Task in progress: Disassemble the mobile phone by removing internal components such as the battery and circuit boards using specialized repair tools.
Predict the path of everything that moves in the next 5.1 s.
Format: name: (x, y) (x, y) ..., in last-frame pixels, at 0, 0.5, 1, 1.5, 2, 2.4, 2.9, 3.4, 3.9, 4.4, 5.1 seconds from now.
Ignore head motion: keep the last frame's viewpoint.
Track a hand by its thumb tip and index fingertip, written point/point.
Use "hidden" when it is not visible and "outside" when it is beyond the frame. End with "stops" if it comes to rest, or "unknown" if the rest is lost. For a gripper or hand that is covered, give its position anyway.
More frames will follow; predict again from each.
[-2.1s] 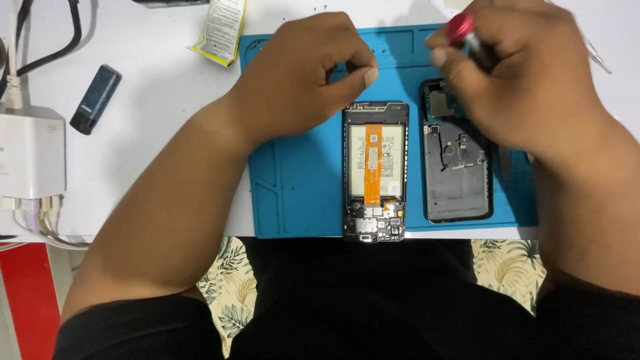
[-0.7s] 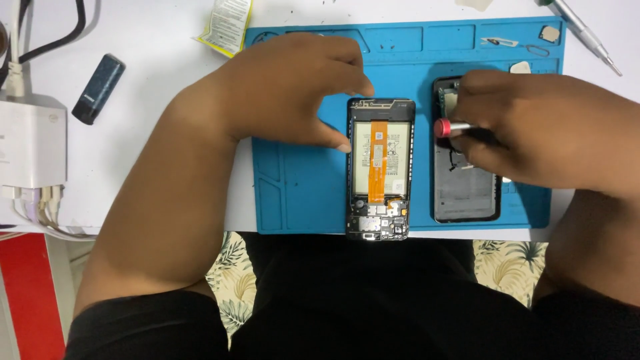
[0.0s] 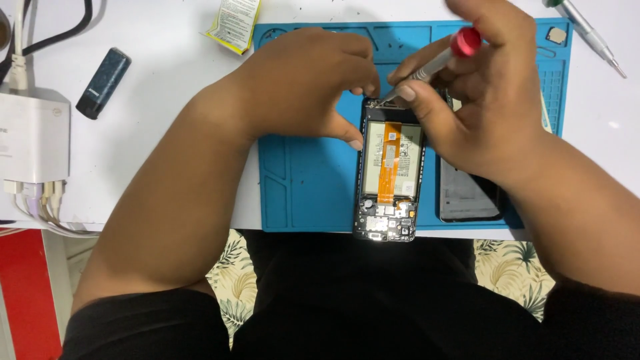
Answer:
red-capped precision screwdriver: (424, 72) (416, 75) (406, 81) (388, 84) (388, 73) (390, 75) (391, 78) (393, 82) (402, 82) (400, 89) (464, 50)
left hand: (358, 149)/(367, 97) (357, 147)/(364, 98) (356, 147)/(356, 96) (357, 145)/(370, 96) (356, 145)/(353, 103) (351, 149)/(346, 88) (352, 143)/(345, 91) (352, 127)/(347, 98) (353, 119)/(353, 93) (353, 119)/(364, 98) (362, 105)/(363, 102)
right hand: (407, 86)/(449, 11) (399, 91)/(425, 23) (396, 99)/(415, 29) (370, 103)/(384, 62) (369, 85)/(372, 44) (364, 110)/(359, 79) (374, 96)/(369, 72) (395, 85)/(378, 52) (401, 91)/(395, 38) (394, 104)/(395, 56) (445, 71)/outside

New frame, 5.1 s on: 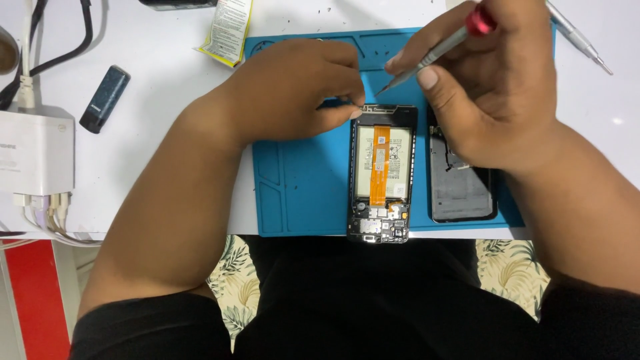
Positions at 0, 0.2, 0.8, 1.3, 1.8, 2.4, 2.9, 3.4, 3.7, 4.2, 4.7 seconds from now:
red-capped precision screwdriver: (438, 52) (445, 44) (442, 35) (435, 94) (444, 104) (486, 106) (523, 36) (403, 89) (400, 91) (401, 91) (389, 97)
left hand: (352, 108)/(353, 106) (357, 101)/(352, 101) (368, 91)/(354, 96) (380, 71)/(367, 81) (387, 77)/(377, 86) (361, 124)/(364, 102) (352, 152)/(365, 107) (349, 150)/(356, 107) (349, 151)/(355, 107) (351, 151)/(357, 105) (352, 150)/(343, 115)
right hand: (424, 73)/outside (432, 58)/outside (430, 46)/outside (380, 105)/(395, 88) (387, 82)/(395, 83) (466, 124)/(452, 113) (531, 39)/(478, 39) (390, 109)/(417, 21) (388, 109)/(406, 32) (391, 109)/(408, 31) (355, 124)/(343, 100)

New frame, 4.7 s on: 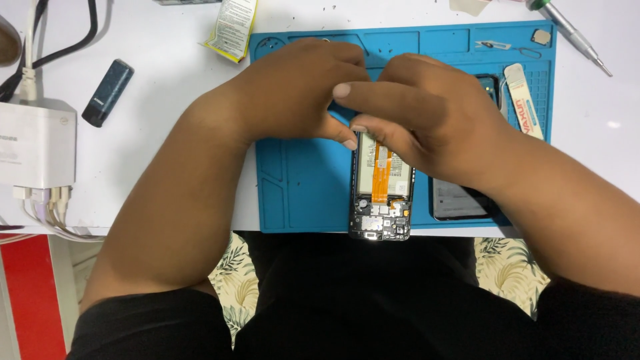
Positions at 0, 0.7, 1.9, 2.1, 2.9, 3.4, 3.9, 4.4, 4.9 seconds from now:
red-capped precision screwdriver: (397, 96) (380, 105) hidden hidden (453, 44) (450, 46) (450, 75) (453, 92) (493, 114)
left hand: (355, 150)/(348, 115) (348, 149)/(349, 104) (347, 112)/(350, 109) (350, 110)/(354, 112) (360, 120)/(363, 117) (364, 116)/(358, 112) (372, 86)/(365, 91) (405, 78)/(408, 85) (368, 120)/(365, 105)
right hand: (361, 123)/(351, 98) (389, 112)/(354, 79) (387, 129)/(362, 93) (386, 115)/(368, 90) (446, 49)/outside (443, 48)/outside (425, 74)/(417, 47) (426, 75)/(426, 76) (482, 130)/(482, 129)

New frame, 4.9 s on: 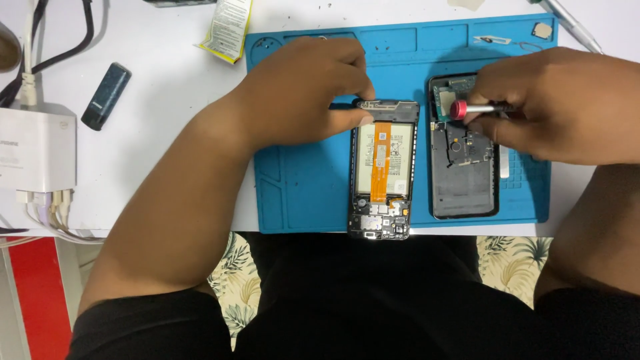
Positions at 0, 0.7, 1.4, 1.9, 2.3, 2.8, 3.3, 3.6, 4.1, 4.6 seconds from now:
red-capped precision screwdriver: (495, 108) (492, 72) (514, 86) (518, 76) (525, 75) (535, 17) (563, 62) (557, 65) (543, 61) (548, 53)
small black plastic cover plate: (387, 111) (455, 79) (478, 130) (476, 118) (480, 111) stops
flat metal pry tool with white label: (538, 145) (538, 145) (538, 145) (538, 145) (538, 145) (538, 145) (538, 145) (538, 145) (531, 119) (504, 100)
left hand: (367, 117)/(364, 102) (385, 94)/(381, 79) (358, 94)/(363, 96) (353, 103)/(359, 106) (353, 105)/(359, 107) (354, 105)/(361, 109) (350, 108)/(363, 112) (349, 109)/(362, 112) (351, 109)/(362, 111) (347, 116)/(360, 109)
right hand: (484, 125)/(484, 124) (444, 92)/(454, 93) (488, 106)/(510, 106) (474, 113)/(498, 73) (479, 125)/(499, 72) (521, 30)/(521, 18) (535, 66)/(556, 62) (530, 70)/(553, 63) (520, 87)/(541, 84) (546, 67)/(571, 87)

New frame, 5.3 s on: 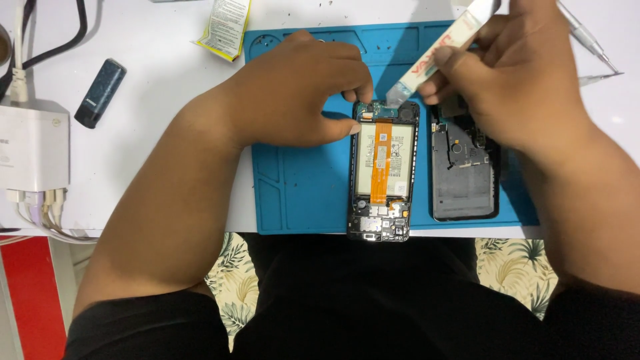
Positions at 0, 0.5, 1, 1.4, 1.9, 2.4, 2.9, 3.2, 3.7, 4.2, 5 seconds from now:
flat metal pry tool with white label: (442, 52) (423, 62) (419, 68) (431, 58) (460, 48) (458, 47) (450, 52) (449, 55) (454, 76) (410, 102) (400, 112)
left hand: (352, 126)/(362, 109) (352, 127)/(362, 108) (352, 125)/(358, 110) (352, 128)/(360, 109) (362, 154)/(378, 98) (383, 145)/(389, 107) (382, 148)/(388, 105) (384, 151)/(388, 106) (382, 151)/(385, 106) (381, 149)/(382, 105) (379, 157)/(372, 108)
right hand: (438, 47)/outside (422, 57)/(441, 18) (422, 66)/(444, 33) (430, 54)/(454, 10) (463, 31)/outside (463, 27)/(475, 11) (454, 33)/(472, 9) (451, 37)/(467, 5) (467, 81)/(441, 20) (397, 122)/(434, 122) (401, 125)/(422, 115)

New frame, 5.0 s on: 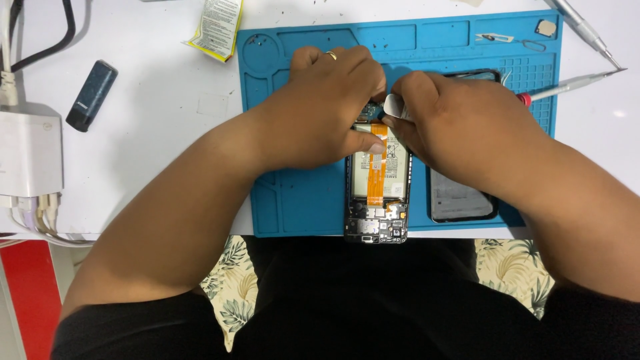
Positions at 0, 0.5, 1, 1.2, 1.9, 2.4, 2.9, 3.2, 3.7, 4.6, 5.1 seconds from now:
flat metal pry tool with white label: (398, 107) (398, 107) (397, 108) (396, 108) (410, 109) (422, 101) (472, 72) (475, 62) (591, 74) (571, 34) (564, 48)
small green-blue circuit board: (374, 112) (374, 113) (374, 113) (376, 112) (374, 110) (378, 106) (389, 74) (396, 73) (497, 127) (474, 106) (474, 106)
left hand: (377, 153)/(370, 103) (375, 151)/(367, 103) (375, 150)/(364, 106) (375, 136)/(367, 105) (363, 119)/(359, 116) (368, 117)/(359, 116) (383, 86)/(359, 105) (392, 90)/(367, 110) (388, 70)/(377, 80) (372, 98)/(368, 87) (368, 96)/(363, 85)
right hand: (400, 120)/(421, 109) (400, 121)/(420, 110) (399, 122)/(418, 107) (400, 122)/(416, 105) (404, 119)/(402, 102) (401, 110)/(407, 98) (417, 73)/(421, 64) (413, 70)/(419, 69) (517, 103)/(509, 110) (545, 31)/(548, 36) (530, 54)/(529, 35)

